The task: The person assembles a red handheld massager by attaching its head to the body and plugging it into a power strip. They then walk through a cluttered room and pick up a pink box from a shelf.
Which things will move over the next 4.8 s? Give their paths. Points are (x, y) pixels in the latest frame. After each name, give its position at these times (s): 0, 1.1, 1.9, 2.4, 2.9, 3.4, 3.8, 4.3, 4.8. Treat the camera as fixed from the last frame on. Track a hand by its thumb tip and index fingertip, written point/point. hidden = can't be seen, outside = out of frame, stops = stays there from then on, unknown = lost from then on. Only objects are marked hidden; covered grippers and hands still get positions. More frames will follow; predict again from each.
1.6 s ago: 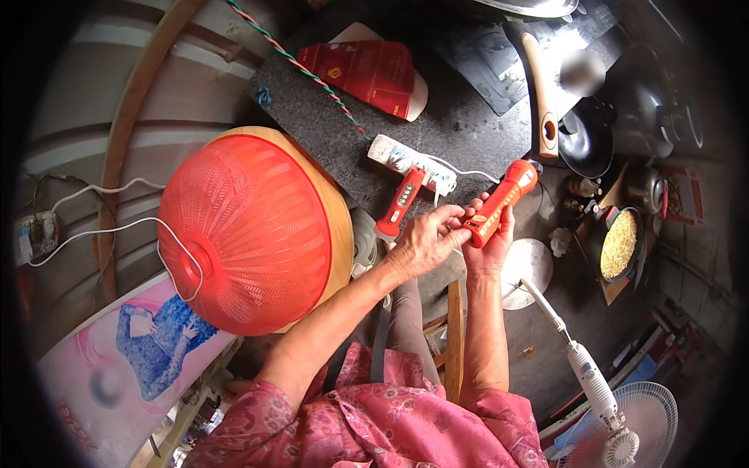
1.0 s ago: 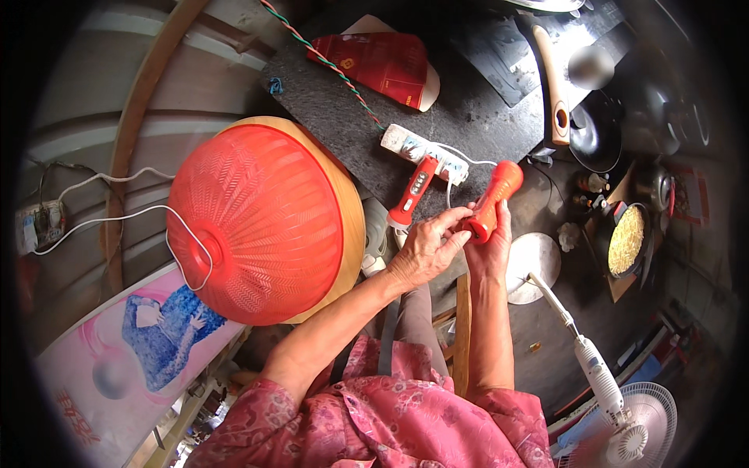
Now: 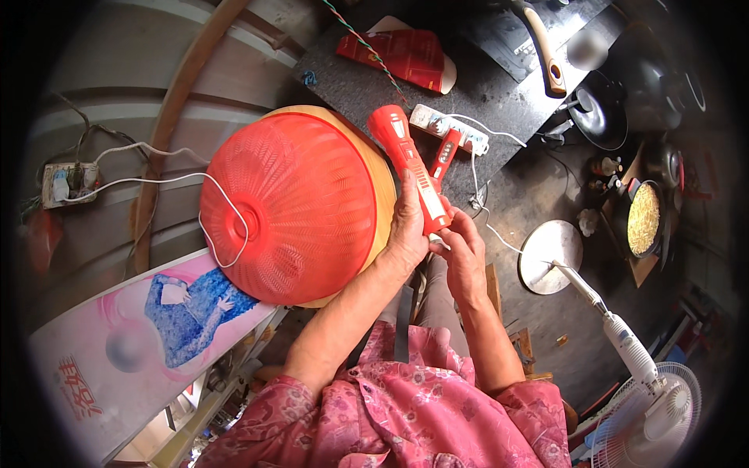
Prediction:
large red flashlight: (411, 167) (409, 175) (409, 175) (518, 206) (533, 159) (520, 132) (513, 123) (506, 121) (501, 121)
left hand: (403, 172)/(434, 184) (440, 223)/(437, 207) (439, 224)/(434, 197) (468, 215)/(477, 191) (468, 130)/(468, 127) (454, 110)/(453, 109) (454, 112)/(448, 114) (456, 120)/(457, 119) (459, 127)/(460, 122)
right hand: (447, 230)/(445, 206) (439, 238)/(447, 220) (435, 223)/(439, 204) (479, 211)/(487, 195) (512, 158)/(513, 156) (502, 131)/(504, 140) (501, 122)/(501, 136) (499, 113)/(502, 129) (491, 114)/(497, 131)

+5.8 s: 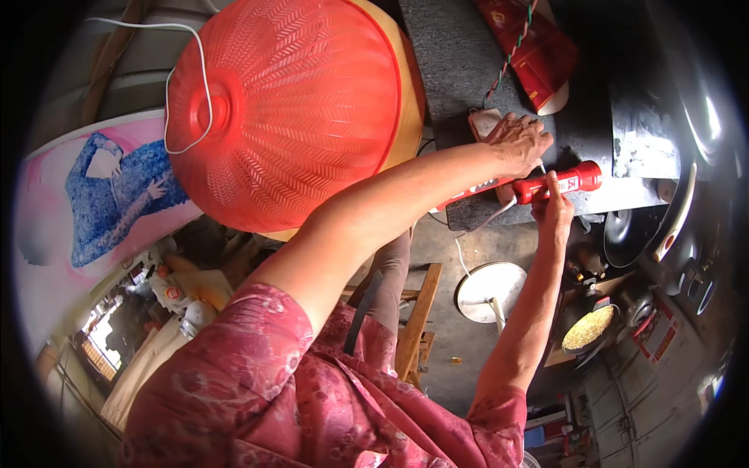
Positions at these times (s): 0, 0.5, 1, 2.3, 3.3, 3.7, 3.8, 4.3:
large red flashlight: (558, 184) (567, 178) (546, 160) (502, 145) (548, 235) (548, 202) (554, 200) (556, 189)
small red flashlight with white rim: (473, 191) (473, 191) (473, 191) (473, 191) (473, 191) (479, 167) (485, 164) (464, 159)
white power strip: (497, 154) (487, 150) (487, 150) (487, 150) (487, 150) (487, 150) (487, 150) (496, 138)
left hand: (533, 160)/(538, 147) (543, 183)/(542, 165) (557, 179)/(549, 153) (530, 147)/(526, 140) (488, 210)/(490, 182) (482, 176)/(478, 158) (489, 172)/(483, 157) (496, 166)/(489, 152)
right hand: (552, 172)/(544, 186) (535, 174)/(532, 183) (498, 204)/(509, 196) (490, 206)/(492, 206) (512, 219)/(516, 213) (523, 192)/(518, 189) (531, 189)/(524, 186) (540, 180)/(530, 178)

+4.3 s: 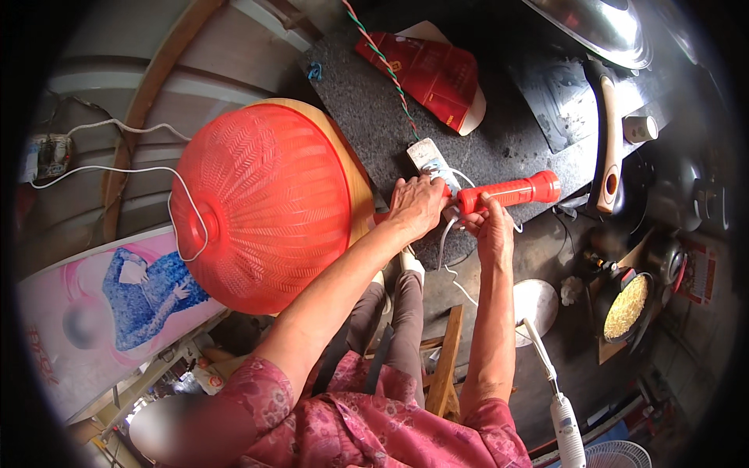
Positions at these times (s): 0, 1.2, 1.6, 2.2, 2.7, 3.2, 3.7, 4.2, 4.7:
large red flashlight: (508, 194) (511, 172) (506, 177) (522, 206) (526, 214) (524, 228) (509, 239) (502, 249) (472, 275)
small red flashlight with white rim: (412, 206) (425, 198) (410, 205) (413, 190) (418, 186) (417, 193) stops
white power strip: (437, 174) (433, 173) (433, 172) (457, 175) stops
left hand: (444, 200)/(434, 190) (439, 201)/(429, 188) (437, 200)/(431, 189) (457, 189)/(450, 179) (459, 190)/(451, 175) (465, 201)/(463, 174) (485, 257)/(472, 211) (470, 264)/(475, 228) (455, 289)/(464, 248)
right hand: (486, 194)/(482, 196) (491, 179)/(483, 171) (490, 187)/(481, 183) (515, 214)/(502, 203) (517, 218)/(505, 208) (514, 228)/(502, 216) (504, 243)/(483, 223) (485, 263)/(471, 254) (455, 287)/(479, 262)

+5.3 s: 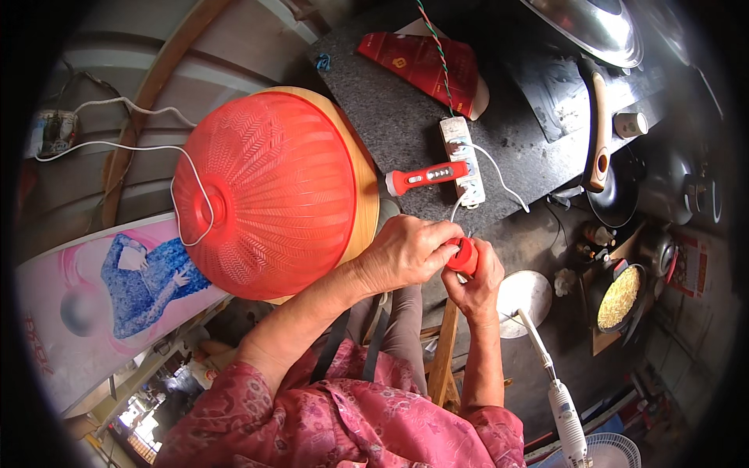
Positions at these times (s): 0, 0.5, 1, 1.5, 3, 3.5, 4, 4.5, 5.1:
large red flashlight: (463, 257) (455, 251) (460, 259) (499, 231) (469, 172) (484, 190) (471, 208) (413, 279) (346, 352)
small red flashlight with white rim: (427, 177) (427, 177) (427, 177) (427, 177) (412, 147) (410, 138) (401, 141) (397, 147) (397, 147)
white power strip: (462, 161) (462, 161) (462, 161) (462, 161) (449, 156) stops
left hand: (451, 246)/(453, 234) (441, 237)/(443, 230) (445, 240)/(448, 237) (425, 219)/(425, 198) (409, 155)/(448, 147) (412, 145)/(447, 141) (425, 161)/(442, 137) (390, 278)/(398, 264) (345, 344)/(348, 338)
right hand: (447, 264)/(468, 241) (438, 260)/(461, 235) (449, 263)/(460, 240) (487, 196)/(496, 180) (465, 173)/(457, 155) (463, 172)/(456, 152) (457, 193)/(456, 157) (378, 285)/(389, 252) (334, 373)/(320, 344)

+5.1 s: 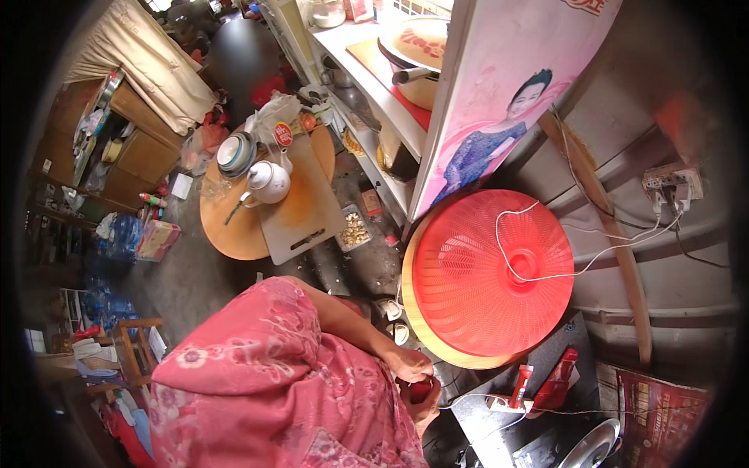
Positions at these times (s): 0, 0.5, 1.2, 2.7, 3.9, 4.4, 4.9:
large red flashlight: (421, 390) (414, 379) (337, 236) (276, 244) (252, 310) (264, 289) (212, 255)
left hand: (421, 382)/(417, 378) (422, 371)/(417, 371) (329, 226)/(351, 213) (262, 238)/(264, 233) (247, 273)/(254, 273) (252, 271)/(260, 265) (205, 246)/(208, 239)
right hand: (401, 383)/(434, 377) (396, 373)/(433, 366) (323, 239)/(369, 209) (274, 262)/(280, 239) (242, 282)/(259, 286) (255, 283)/(269, 273) (213, 259)/(221, 247)

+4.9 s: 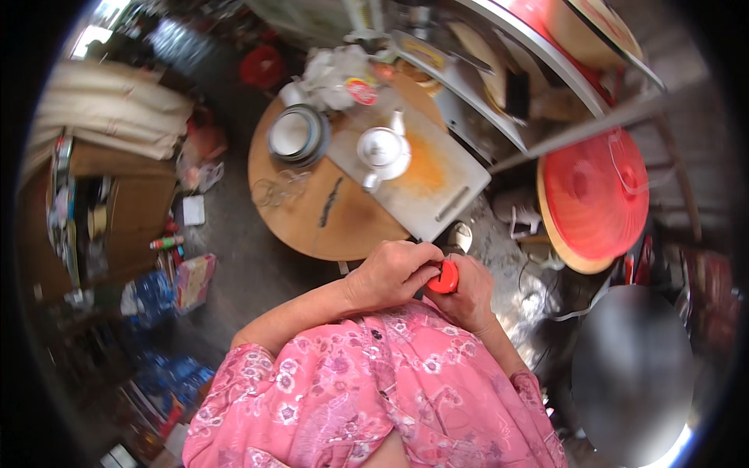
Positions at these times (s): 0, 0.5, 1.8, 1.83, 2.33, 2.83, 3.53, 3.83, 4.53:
large red flashlight: (444, 277) (340, 296) (299, 306) (295, 310) (265, 341) (235, 318) (193, 299) (197, 331) (201, 401)
left hand: (431, 272)/(436, 261) (318, 287)/(320, 278) (282, 308)/(286, 300) (280, 312)/(283, 304) (254, 347)/(256, 343) (225, 323)/(228, 319) (182, 307)/(184, 294) (191, 339)/(192, 330) (205, 402)/(204, 398)
right hand: (428, 281)/(446, 260) (334, 297)/(343, 277) (308, 320)/(299, 295) (305, 324)/(296, 299) (279, 352)/(266, 333) (245, 329)/(234, 308) (203, 307)/(196, 293) (206, 335)/(198, 329) (208, 410)/(204, 403)

